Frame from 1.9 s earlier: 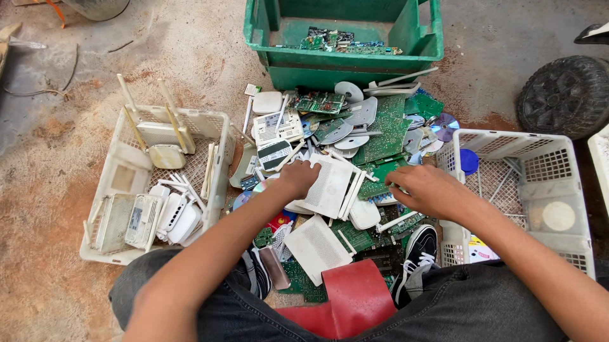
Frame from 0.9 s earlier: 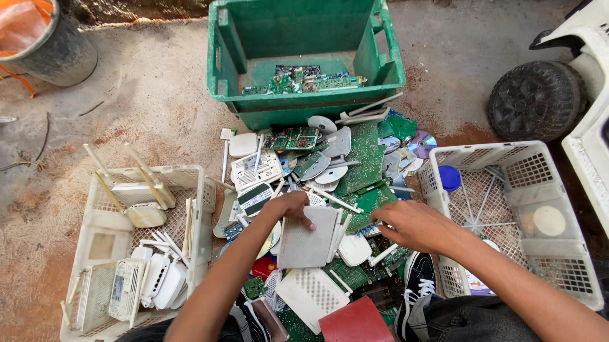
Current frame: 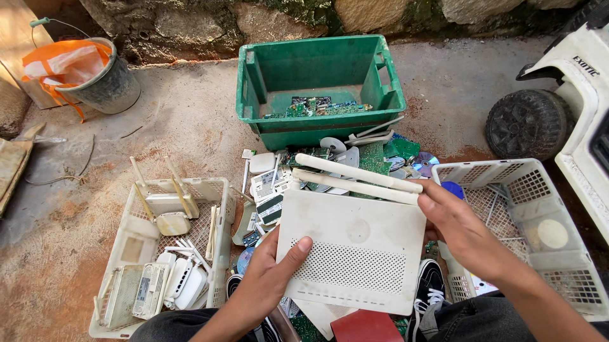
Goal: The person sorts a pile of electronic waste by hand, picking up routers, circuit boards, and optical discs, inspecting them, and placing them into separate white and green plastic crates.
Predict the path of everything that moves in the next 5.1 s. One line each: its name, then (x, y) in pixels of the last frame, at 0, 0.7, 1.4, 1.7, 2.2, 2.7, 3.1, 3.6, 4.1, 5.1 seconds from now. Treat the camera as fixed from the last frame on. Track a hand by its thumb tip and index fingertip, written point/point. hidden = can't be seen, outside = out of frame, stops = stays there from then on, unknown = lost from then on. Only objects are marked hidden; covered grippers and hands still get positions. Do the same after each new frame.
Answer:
white router with two folded antennas: (350, 249) (349, 256) (348, 260) (348, 249) (340, 244) (343, 253) (342, 234) (323, 241) (339, 254) (332, 207)
left hand: (307, 240)/(318, 227) (297, 249)/(293, 213) (283, 234)/(277, 205) (287, 230)/(280, 197) (278, 219)/(282, 197) (295, 233)/(295, 220) (294, 226)/(296, 211) (282, 220)/(293, 206) (302, 230)/(310, 220) (295, 241)/(317, 234)
right hand: (423, 197)/(395, 186) (395, 217)/(385, 183) (399, 222)/(389, 190) (395, 211)/(383, 186) (397, 214)/(388, 182) (391, 209)/(374, 181) (390, 191)/(372, 173) (362, 206)/(355, 152) (372, 205)/(356, 174) (375, 194)/(371, 181)

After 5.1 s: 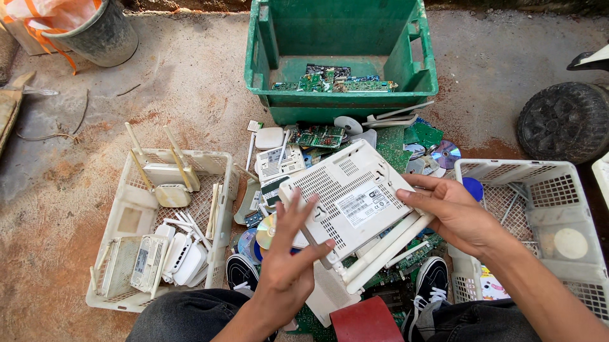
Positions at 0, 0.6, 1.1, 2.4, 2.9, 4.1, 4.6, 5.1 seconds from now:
white router with two folded antennas: (348, 202) (350, 205) (350, 195) (322, 204) (238, 195) (221, 199) (211, 191) (194, 196)
left hand: (308, 246)/(335, 244) (333, 258)/(340, 218) (322, 241)/(318, 223) (268, 207)/(255, 165) (184, 202)/(170, 173) (208, 222)/(202, 208) (213, 214)/(219, 202) (319, 254)/(326, 244)
right hand: (401, 195)/(395, 176) (387, 204)/(372, 185) (401, 213)/(398, 174) (382, 196)/(363, 158) (257, 177)/(253, 146) (203, 183)/(216, 168) (227, 188)/(229, 185) (361, 249)/(359, 250)

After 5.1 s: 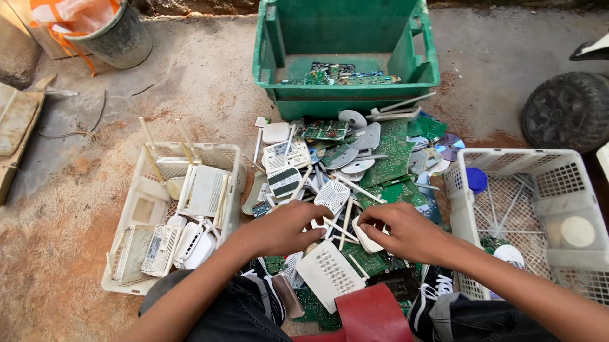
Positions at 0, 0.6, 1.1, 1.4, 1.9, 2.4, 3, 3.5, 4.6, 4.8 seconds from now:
white CD-R Plus disc: hidden hidden (281, 220) (284, 225) (278, 225) (319, 198) (387, 211) (373, 213) (360, 190) (362, 190)
left hand: (322, 230)/(329, 222) (296, 230)/(297, 222) (266, 233)/(267, 221) (279, 246)/(279, 206) (275, 248)/(276, 212) (307, 168)/(313, 209) (361, 256)/(366, 159) (366, 257)/(366, 162) (356, 231)/(332, 151) (360, 234)/(331, 153)
right hand: (363, 227)/(362, 229) (342, 223)/(344, 225) (286, 234)/(287, 210) (291, 244)/(290, 208) (277, 246)/(279, 210) (334, 199)/(337, 202) (414, 208)/(394, 205) (410, 223)/(382, 207) (396, 210)/(391, 157) (390, 243)/(395, 154)

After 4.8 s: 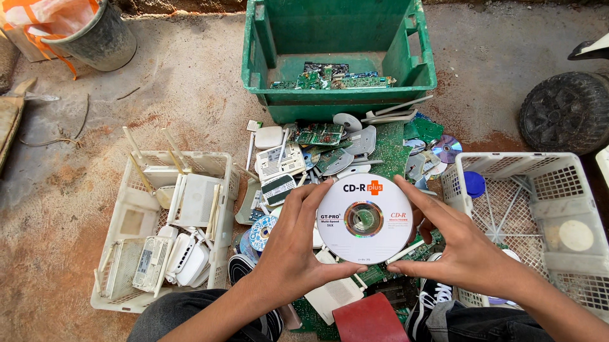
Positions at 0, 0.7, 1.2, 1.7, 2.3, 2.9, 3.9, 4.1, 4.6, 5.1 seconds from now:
white CD-R Plus disc: (364, 219) (369, 231) (367, 238) (365, 237) (365, 232) (365, 237) (358, 223) (358, 224) (366, 221) (359, 207)
left hand: (363, 269)/(331, 183) (370, 285)/(335, 197) (365, 288)/(339, 195) (361, 283)/(342, 192) (362, 279)/(342, 187) (364, 294)/(343, 191) (346, 260)/(334, 182) (343, 263)/(335, 184) (335, 253)/(337, 190) (338, 242)/(329, 172)
right hand: (393, 273)/(398, 177) (389, 278)/(393, 186) (389, 284)/(390, 193) (385, 282)/(387, 191) (387, 273)/(386, 185) (389, 286)/(379, 190) (383, 259)/(383, 181) (387, 261)/(383, 182) (391, 258)/(385, 177) (376, 254)/(392, 171)

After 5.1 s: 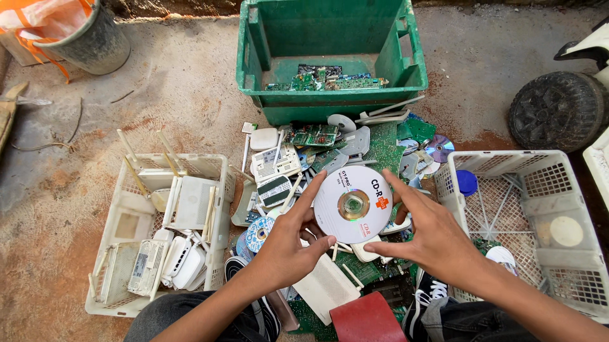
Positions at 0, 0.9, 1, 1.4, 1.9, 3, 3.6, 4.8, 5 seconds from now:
white CD-R Plus disc: (353, 204) (501, 238) (502, 247) (483, 276) (489, 278) stops
white Adhi Jaya disc with pastel print: (347, 170) (347, 170) (347, 170) (347, 170) (347, 170) (347, 170) (347, 174) (358, 216) (358, 212)
left hand: (333, 239)/(323, 171) (468, 241)/(478, 210) (471, 246)/(483, 224) (473, 266)/(472, 262) (441, 250)/(438, 255) (324, 210)/(323, 211) (345, 191)/(348, 196) (318, 229)/(326, 197) (324, 230)/(329, 184)
right hand: (370, 251)/(385, 169) (497, 270)/(503, 209) (497, 275)/(506, 221) (465, 295)/(482, 258) (499, 250)/(496, 238) (375, 223)/(373, 218) (383, 219)/(384, 219) (379, 211)/(381, 185) (383, 212)/(379, 191)

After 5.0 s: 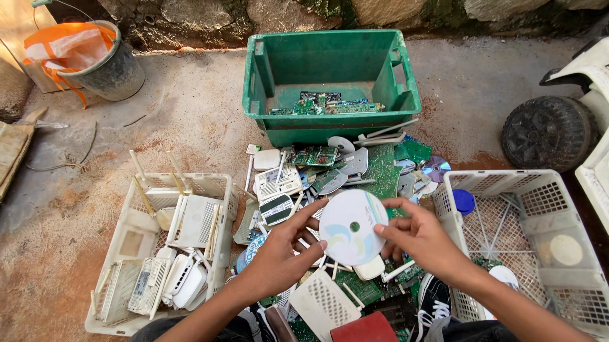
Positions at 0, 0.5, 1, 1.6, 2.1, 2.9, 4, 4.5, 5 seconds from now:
white Adhi Jaya disc with pastel print: (354, 227) (342, 246) (352, 208) (350, 207) (351, 209) (349, 211) stops
left hand: (323, 245)/(328, 201) (324, 223)/(323, 211) (312, 210)/(315, 203) (310, 211)/(312, 206) (311, 217)/(313, 211) (311, 213)/(314, 206) (307, 214)/(307, 197) stops
right hand: (379, 229)/(376, 209) (371, 225)/(361, 215) (393, 209)/(384, 207) (395, 209)/(389, 210) (397, 216)/(393, 212) (391, 218)/(384, 209) (392, 216)/(381, 205) stops

